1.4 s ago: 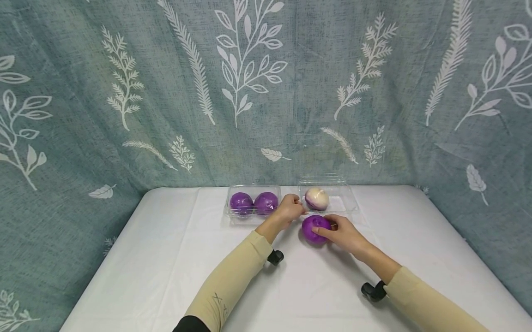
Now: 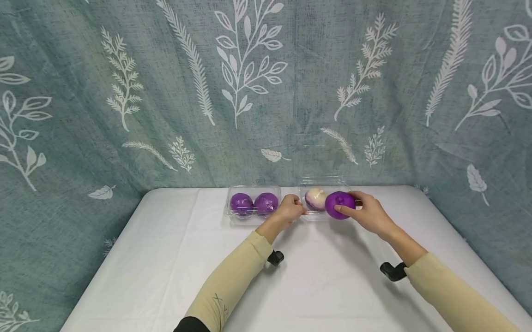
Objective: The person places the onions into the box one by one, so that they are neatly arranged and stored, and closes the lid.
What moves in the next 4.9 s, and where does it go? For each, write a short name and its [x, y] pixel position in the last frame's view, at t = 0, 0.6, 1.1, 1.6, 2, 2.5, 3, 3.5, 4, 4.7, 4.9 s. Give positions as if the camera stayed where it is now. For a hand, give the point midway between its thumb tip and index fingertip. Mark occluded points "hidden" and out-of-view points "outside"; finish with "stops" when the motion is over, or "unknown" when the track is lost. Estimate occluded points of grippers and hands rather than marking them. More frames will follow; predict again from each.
right hand: [343, 199] [346, 191] [345, 191] [342, 194] [342, 195] [344, 188] [350, 163] [353, 159] [362, 168] [363, 184] [363, 189]

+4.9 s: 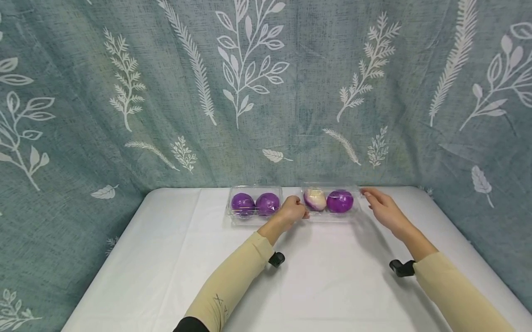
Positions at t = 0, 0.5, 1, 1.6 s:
right hand: [366, 189] [363, 197] [363, 203] [362, 205]

